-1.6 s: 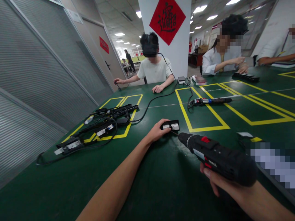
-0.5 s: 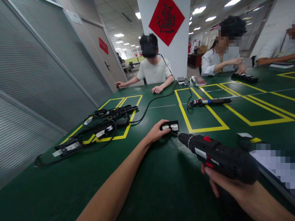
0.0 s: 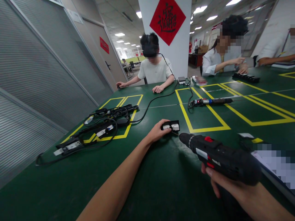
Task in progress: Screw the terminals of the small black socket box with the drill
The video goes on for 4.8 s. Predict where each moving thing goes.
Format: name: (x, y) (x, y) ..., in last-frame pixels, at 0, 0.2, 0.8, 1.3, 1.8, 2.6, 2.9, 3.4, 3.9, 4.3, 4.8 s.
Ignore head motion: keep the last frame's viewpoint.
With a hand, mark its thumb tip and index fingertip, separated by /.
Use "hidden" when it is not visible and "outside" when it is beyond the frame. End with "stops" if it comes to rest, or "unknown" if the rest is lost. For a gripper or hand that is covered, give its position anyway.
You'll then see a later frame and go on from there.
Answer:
right hand: (197, 166)/(203, 183) (197, 165)/(200, 178) (197, 166)/(196, 176) (197, 167)/(212, 195) (198, 166)/(210, 194) (197, 165)/(198, 174) (196, 165)/(195, 169) (197, 166)/(196, 176) (196, 165)/(197, 170) (196, 165)/(197, 174) (196, 165)/(197, 177)

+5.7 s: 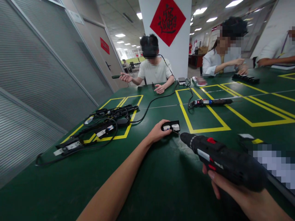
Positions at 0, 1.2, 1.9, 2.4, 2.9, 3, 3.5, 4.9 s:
right hand: (201, 169)/(208, 193) (199, 165)/(198, 172) (200, 166)/(196, 171) (200, 169)/(197, 174) stops

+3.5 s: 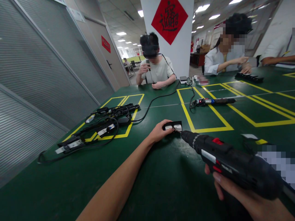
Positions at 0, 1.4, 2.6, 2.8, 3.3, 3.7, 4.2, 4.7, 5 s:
black and red cordless drill: (231, 163) (231, 160) stops
right hand: (204, 171)/(199, 175) (202, 168)/(201, 177) (206, 167)/(217, 194) (206, 167)/(218, 195) (205, 167)/(216, 195) (206, 166)/(212, 190) (204, 167)/(214, 195) (206, 168)/(213, 194) (206, 168)/(207, 189)

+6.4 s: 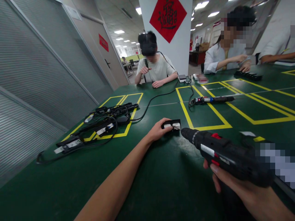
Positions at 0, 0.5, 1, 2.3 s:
right hand: (203, 168)/(205, 185) (202, 168)/(209, 189) (201, 167)/(205, 186) (202, 168)/(198, 171)

